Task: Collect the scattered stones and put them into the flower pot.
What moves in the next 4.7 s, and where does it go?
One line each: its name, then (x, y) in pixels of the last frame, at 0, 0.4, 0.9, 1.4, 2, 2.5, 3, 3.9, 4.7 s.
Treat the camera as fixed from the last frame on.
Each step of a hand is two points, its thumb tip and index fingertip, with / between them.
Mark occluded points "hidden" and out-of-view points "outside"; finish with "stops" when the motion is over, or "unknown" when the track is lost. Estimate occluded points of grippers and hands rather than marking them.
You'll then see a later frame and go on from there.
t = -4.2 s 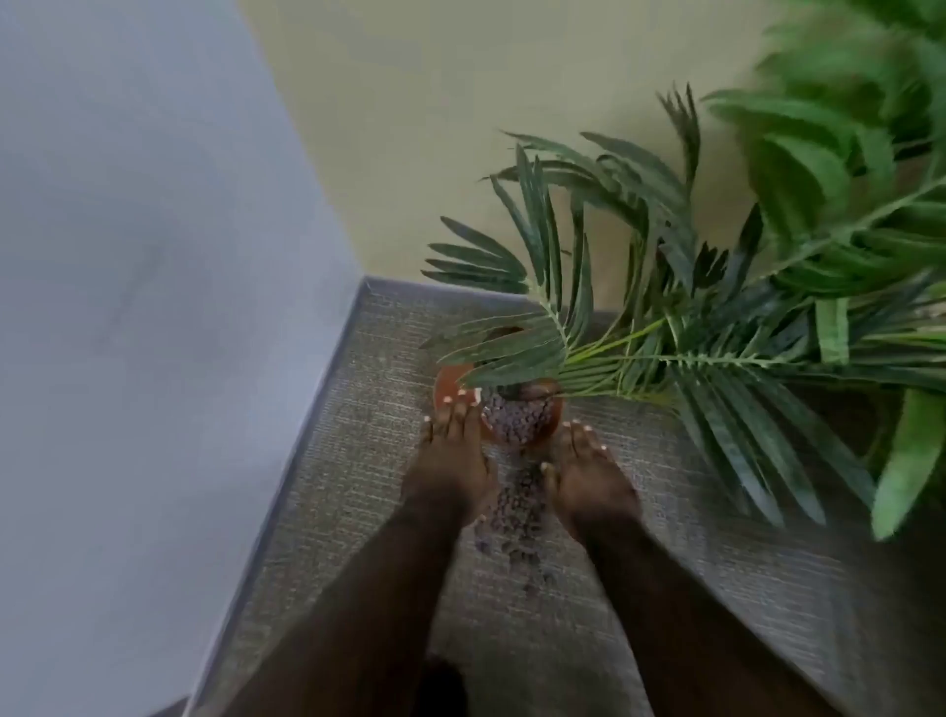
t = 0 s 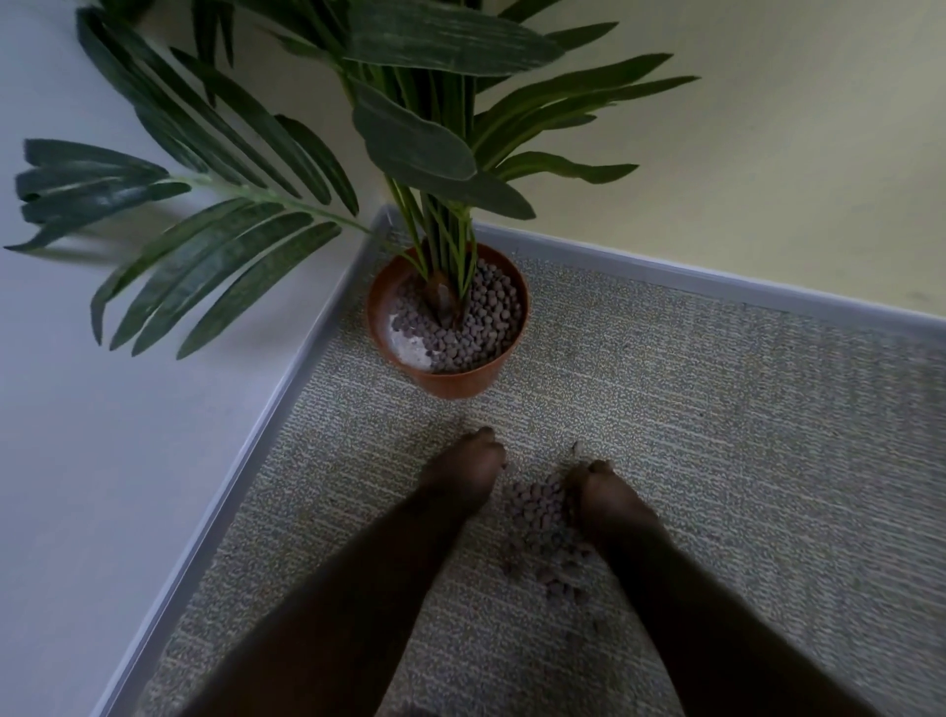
bunch of small gray-brown stones: (544, 525) (543, 532) (453, 356) (427, 334) (546, 531) (555, 524) (554, 518) (551, 512) (547, 506)
left hand: (484, 465)/(492, 461) (446, 412)/(453, 406) (395, 324)/(403, 310) (425, 321)/(425, 296) (490, 551)/(505, 482) (523, 556)/(532, 525) (544, 521)/(529, 493) (532, 531)/(528, 517) (524, 533)/(523, 523)
right hand: (562, 490)/(566, 486) (593, 508)/(582, 510) (490, 371)/(487, 366) (449, 327)/(426, 323) (577, 605)/(601, 552) (544, 595)/(547, 539) (540, 537)/(552, 534) (547, 528)/(559, 523) (533, 540)/(538, 541)

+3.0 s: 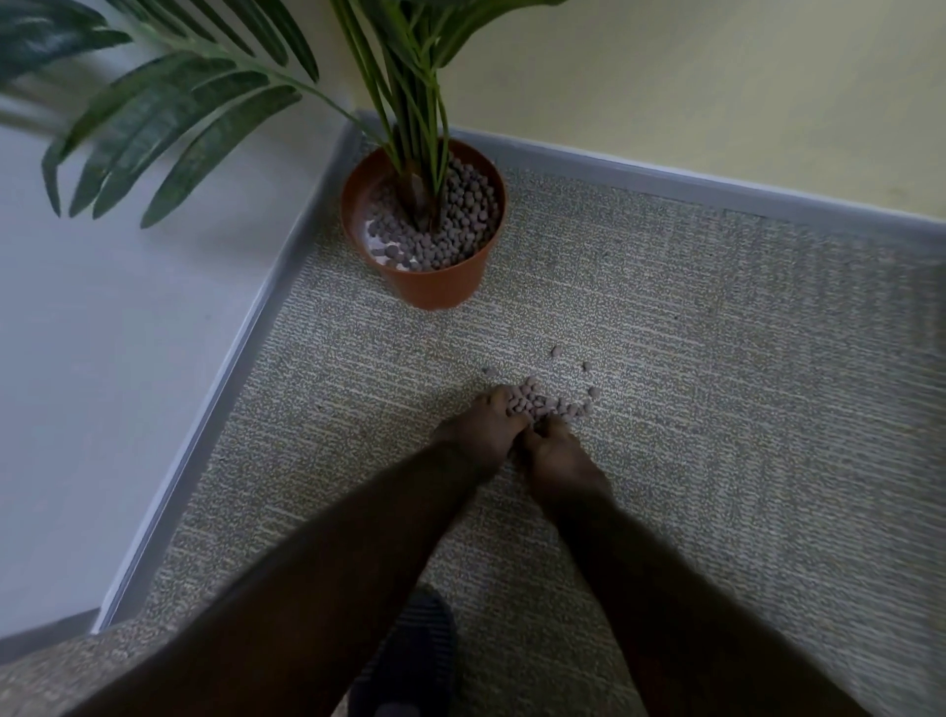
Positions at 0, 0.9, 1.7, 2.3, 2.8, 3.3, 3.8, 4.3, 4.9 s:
bunch of small gray-brown stones: (532, 414) (530, 413) (527, 410) (483, 371) (413, 223) (529, 413) (529, 413) (515, 416) (510, 410)
left hand: (522, 415)/(509, 394) (510, 423)/(508, 415) (503, 426)/(503, 420) (432, 372)/(428, 368) (396, 209)/(388, 177) (370, 199)/(370, 170) (428, 428)/(424, 399) (437, 429)/(442, 415) (499, 453)/(514, 423)
right hand: (518, 427)/(530, 428) (525, 420)/(538, 420) (512, 433)/(517, 437) (508, 366)/(498, 365) (428, 225)/(418, 231) (488, 233)/(477, 226) (546, 450)/(562, 387) (513, 460)/(528, 395) (511, 443)/(508, 417)

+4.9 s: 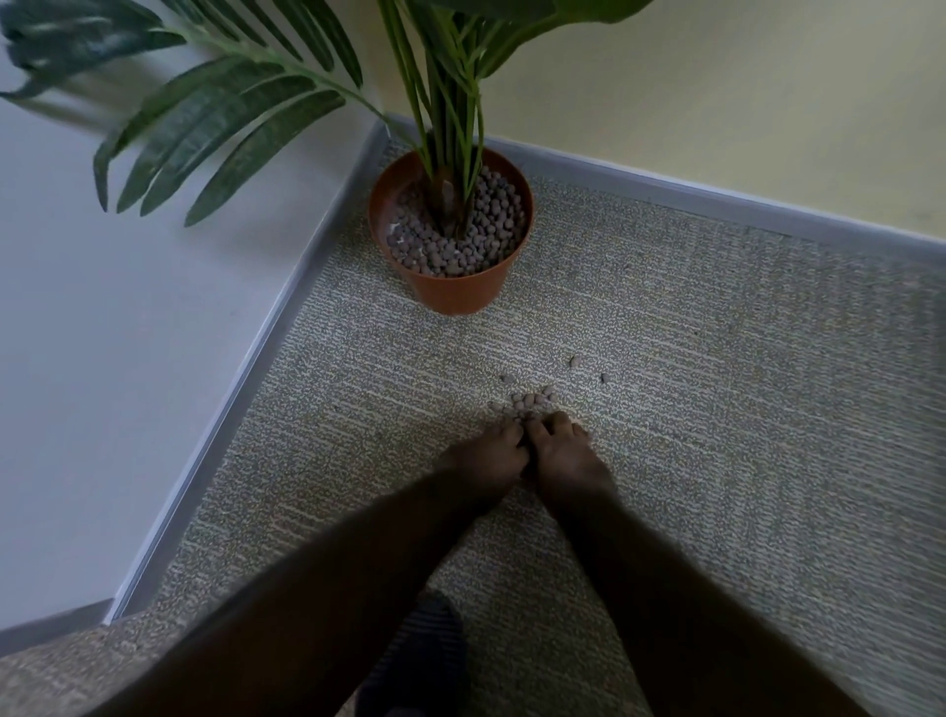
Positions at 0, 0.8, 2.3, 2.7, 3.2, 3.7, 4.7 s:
bunch of small gray-brown stones: (528, 418) (530, 419) (525, 416) (460, 271) (441, 226) (534, 434) (539, 433)
left hand: (515, 461)/(530, 432) (532, 460)/(541, 432) (455, 409)/(457, 409) (422, 265)/(425, 247) (430, 208)/(429, 191) (445, 364)/(469, 352) (541, 461)/(536, 438)
right hand: (527, 452)/(525, 425) (537, 443)/(533, 430) (549, 427)/(543, 433) (485, 290)/(481, 294) (466, 227)/(465, 230) (584, 376)/(580, 391) (547, 467)/(551, 461)

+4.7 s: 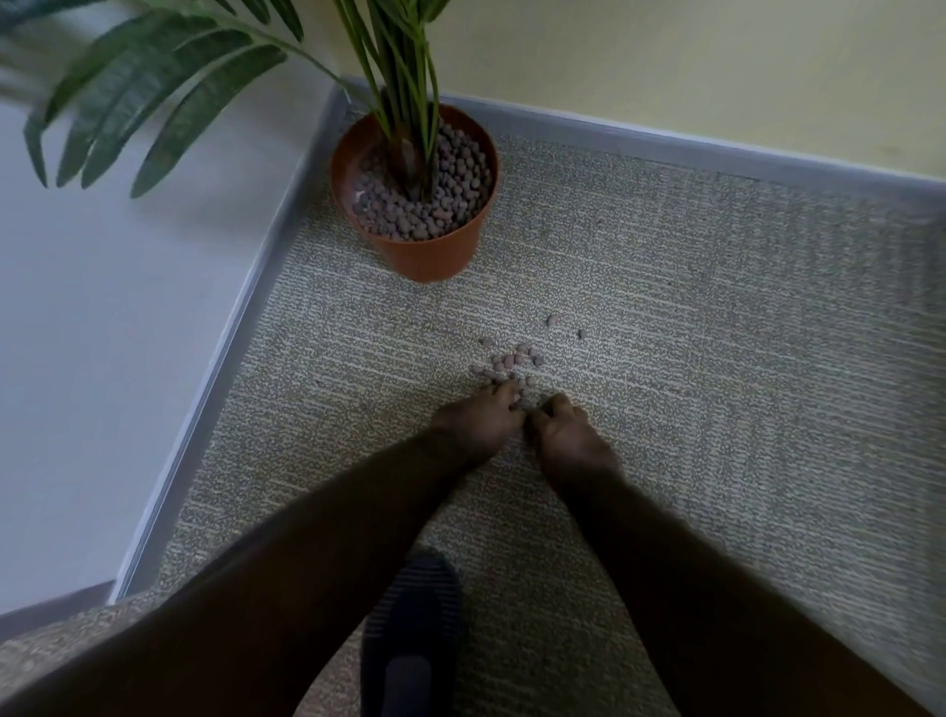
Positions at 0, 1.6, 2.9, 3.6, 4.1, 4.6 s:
bunch of small gray-brown stones: (520, 392) (504, 372) (508, 381) (508, 381) (510, 385) (512, 388)
left hand: (523, 418)/(518, 397) (449, 369)/(437, 370) (383, 166)/(402, 151) (469, 441)/(470, 401) (491, 424)/(493, 406) (503, 421)/(500, 412)
right hand: (530, 424)/(534, 418) (523, 367)/(518, 371) (465, 202)/(455, 190) (534, 487)/(560, 425) (535, 445)/(547, 444) (516, 423)/(520, 427)

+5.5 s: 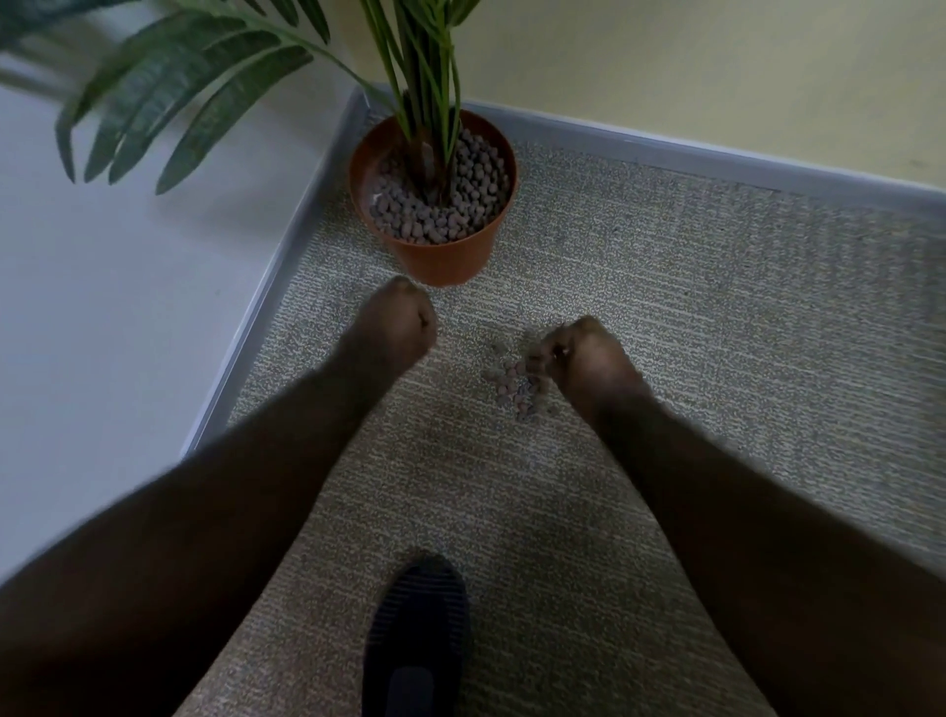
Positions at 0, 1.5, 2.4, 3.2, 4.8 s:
bunch of small gray-brown stones: (517, 362) (518, 389) (518, 390) (522, 394) (419, 193)
left hand: (423, 310)/(421, 320) (459, 368)/(474, 345) (500, 397)/(508, 380) (505, 401)/(507, 386) (404, 169)/(404, 140)
right hand: (548, 347)/(542, 351) (546, 359)/(540, 345) (521, 388)/(526, 375) (537, 401)/(536, 396) (447, 205)/(437, 196)

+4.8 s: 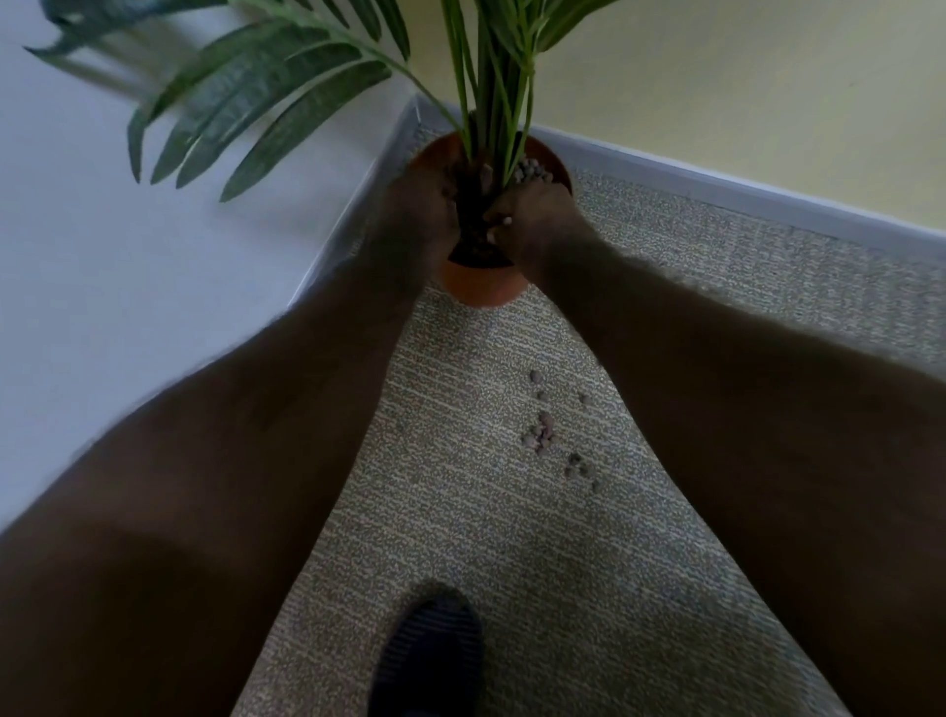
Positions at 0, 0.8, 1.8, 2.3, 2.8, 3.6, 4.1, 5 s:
bunch of small gray-brown stones: (476, 214) (557, 444) (575, 436) (567, 457) (565, 463) (595, 401) (483, 215) (488, 233)
left hand: (462, 189)/(464, 159) (520, 410)/(541, 364) (552, 445)/(553, 429) (548, 462)/(540, 455) (542, 458)/(533, 451) (446, 358)/(449, 353) (451, 201)/(446, 198) (512, 380)/(530, 367)
right hand: (502, 229)/(491, 218) (627, 403)/(631, 365) (577, 460)/(576, 422) (572, 477)/(562, 451) (583, 476)/(573, 476) (584, 411)/(580, 402) (506, 233)/(506, 216) (589, 366)/(589, 371)

